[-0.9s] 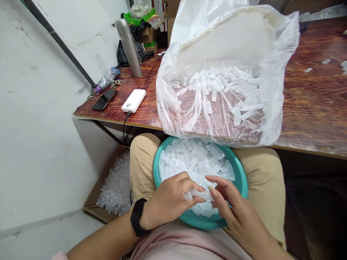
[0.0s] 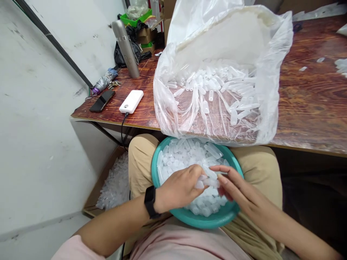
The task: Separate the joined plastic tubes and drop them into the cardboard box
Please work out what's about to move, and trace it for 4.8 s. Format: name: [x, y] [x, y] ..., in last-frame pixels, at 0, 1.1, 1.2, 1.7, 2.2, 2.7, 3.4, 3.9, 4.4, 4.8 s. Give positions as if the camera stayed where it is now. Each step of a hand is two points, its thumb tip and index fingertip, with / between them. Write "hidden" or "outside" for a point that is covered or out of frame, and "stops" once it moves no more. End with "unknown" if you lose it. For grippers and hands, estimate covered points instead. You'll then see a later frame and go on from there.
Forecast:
bunch of translucent plastic tubes: [207, 179] [185, 182] [189, 183] [190, 188] [192, 191] [196, 198] [202, 199] [192, 193] [199, 196] [186, 160]
left hand: [206, 186]/[205, 179] [201, 190]/[192, 184] [201, 193]/[193, 186] [205, 197]/[196, 191] [201, 197]/[194, 192] [204, 199]/[199, 192] [200, 196]/[203, 191] [196, 197]/[200, 195] unknown
right hand: [220, 178]/[210, 170] [210, 177]/[200, 167] [208, 188]/[197, 176] [213, 193]/[204, 181] [209, 198]/[203, 190] [214, 201]/[204, 184] [215, 201]/[205, 179] [213, 204]/[205, 180] [213, 190]/[202, 180] [209, 179]/[200, 171]

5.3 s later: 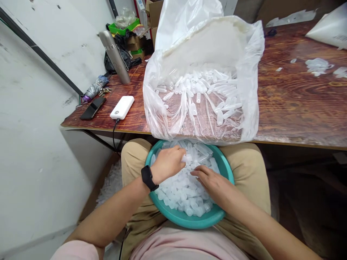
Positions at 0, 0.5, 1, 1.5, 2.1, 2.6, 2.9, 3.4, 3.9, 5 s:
bunch of translucent plastic tubes: [184, 158] [190, 156] [185, 172] [171, 172] [177, 181] [176, 180] [173, 184] hidden hidden hidden
left hand: [184, 162]/[184, 158] [188, 158]/[189, 156] [199, 180]/[198, 176] [182, 169]/[176, 161] [188, 182]/[179, 175] [185, 180]/[177, 173] [179, 183]/[170, 175] [109, 178]/[99, 175] [178, 149]/[175, 147] [188, 193]/[186, 187]
right hand: [202, 178]/[190, 175] [204, 178]/[195, 172] [217, 172]/[211, 163] [196, 185]/[192, 177] [201, 184]/[193, 171] [198, 189]/[193, 173] [193, 178]/[183, 172] [191, 180]/[184, 174] [187, 172]/[179, 171] [195, 190]/[189, 179]

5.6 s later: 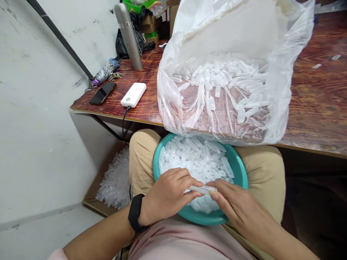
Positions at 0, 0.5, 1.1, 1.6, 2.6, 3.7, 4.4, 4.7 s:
bunch of translucent plastic tubes: [200, 190] [198, 187] [195, 172] [194, 163] [189, 171] [201, 191] [204, 186] [196, 147]
left hand: [202, 193]/[200, 185] [204, 195]/[200, 187] [189, 149]/[197, 149] [191, 163]/[193, 160] [201, 176]/[198, 170] [209, 195]/[206, 186] [206, 190]/[204, 185] [189, 147]/[196, 146]
right hand: [211, 193]/[206, 191] [211, 195]/[202, 176] [203, 166]/[198, 158] [207, 169]/[198, 165] [214, 169]/[208, 162] [216, 194]/[209, 174] [214, 184]/[205, 173] [203, 175]/[198, 165]

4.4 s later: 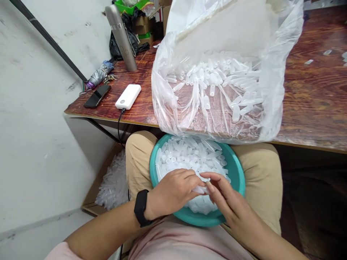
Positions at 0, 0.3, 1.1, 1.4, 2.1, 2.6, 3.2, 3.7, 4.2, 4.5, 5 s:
bunch of translucent plastic tubes: [201, 186] [192, 147] [182, 169] [190, 180] [197, 186] [195, 184] [188, 171] [182, 160] [175, 168] [181, 177] [182, 176]
left hand: [203, 190]/[201, 186] [185, 148]/[192, 146] [198, 175]/[194, 168] [190, 182]/[197, 175] [205, 191]/[204, 184] [204, 186]/[200, 182] [185, 145]/[189, 147] [199, 164]/[194, 160] [192, 166]/[182, 161] [191, 167]/[187, 167] [197, 178]/[184, 172]
right hand: [210, 185]/[202, 174] [200, 175]/[195, 165] [210, 175]/[203, 164] [208, 185]/[196, 172] [209, 190]/[200, 173] [210, 185]/[201, 172] [199, 179]/[186, 173] [206, 173]/[200, 166] [214, 175]/[209, 166] [204, 180]/[201, 171] [213, 184]/[205, 165]

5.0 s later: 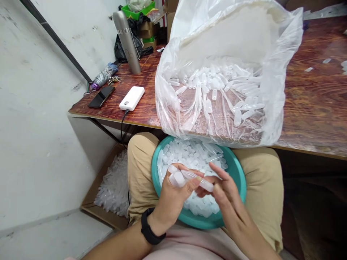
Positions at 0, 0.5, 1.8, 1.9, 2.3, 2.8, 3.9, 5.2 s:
bunch of translucent plastic tubes: hidden hidden [198, 156] [191, 159] [183, 177] [190, 184] [197, 198] hidden
left hand: [200, 180]/[187, 174] [201, 178]/[190, 173] [197, 160]/[197, 157] [197, 162]/[194, 159] [198, 183]/[193, 175] [189, 187]/[193, 181] [191, 192]/[198, 188] [156, 180]/[160, 175]
right hand: [215, 186]/[208, 168] [211, 188]/[206, 171] [202, 182]/[188, 176] [203, 179]/[189, 175] [209, 178]/[200, 164] [206, 188]/[193, 172] [210, 194]/[201, 176] [191, 183]/[181, 177]

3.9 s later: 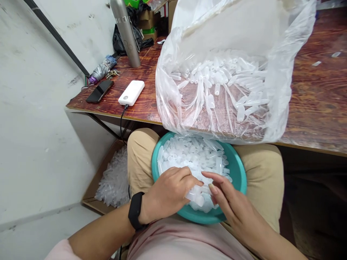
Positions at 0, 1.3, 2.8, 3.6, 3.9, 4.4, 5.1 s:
bunch of translucent plastic tubes: hidden hidden [194, 186] [198, 193] [196, 192] [199, 183] hidden
left hand: [192, 188]/[199, 185] [156, 176]/[161, 171] [192, 189]/[193, 184] [197, 197]/[198, 191] [197, 197]/[197, 191] [195, 189]/[195, 185] [182, 143]/[186, 141]
right hand: [211, 190]/[202, 173] [192, 179]/[182, 174] [206, 192]/[194, 177] [210, 194]/[201, 177] [210, 196]/[200, 177] [206, 178]/[196, 175] [196, 155]/[192, 146]

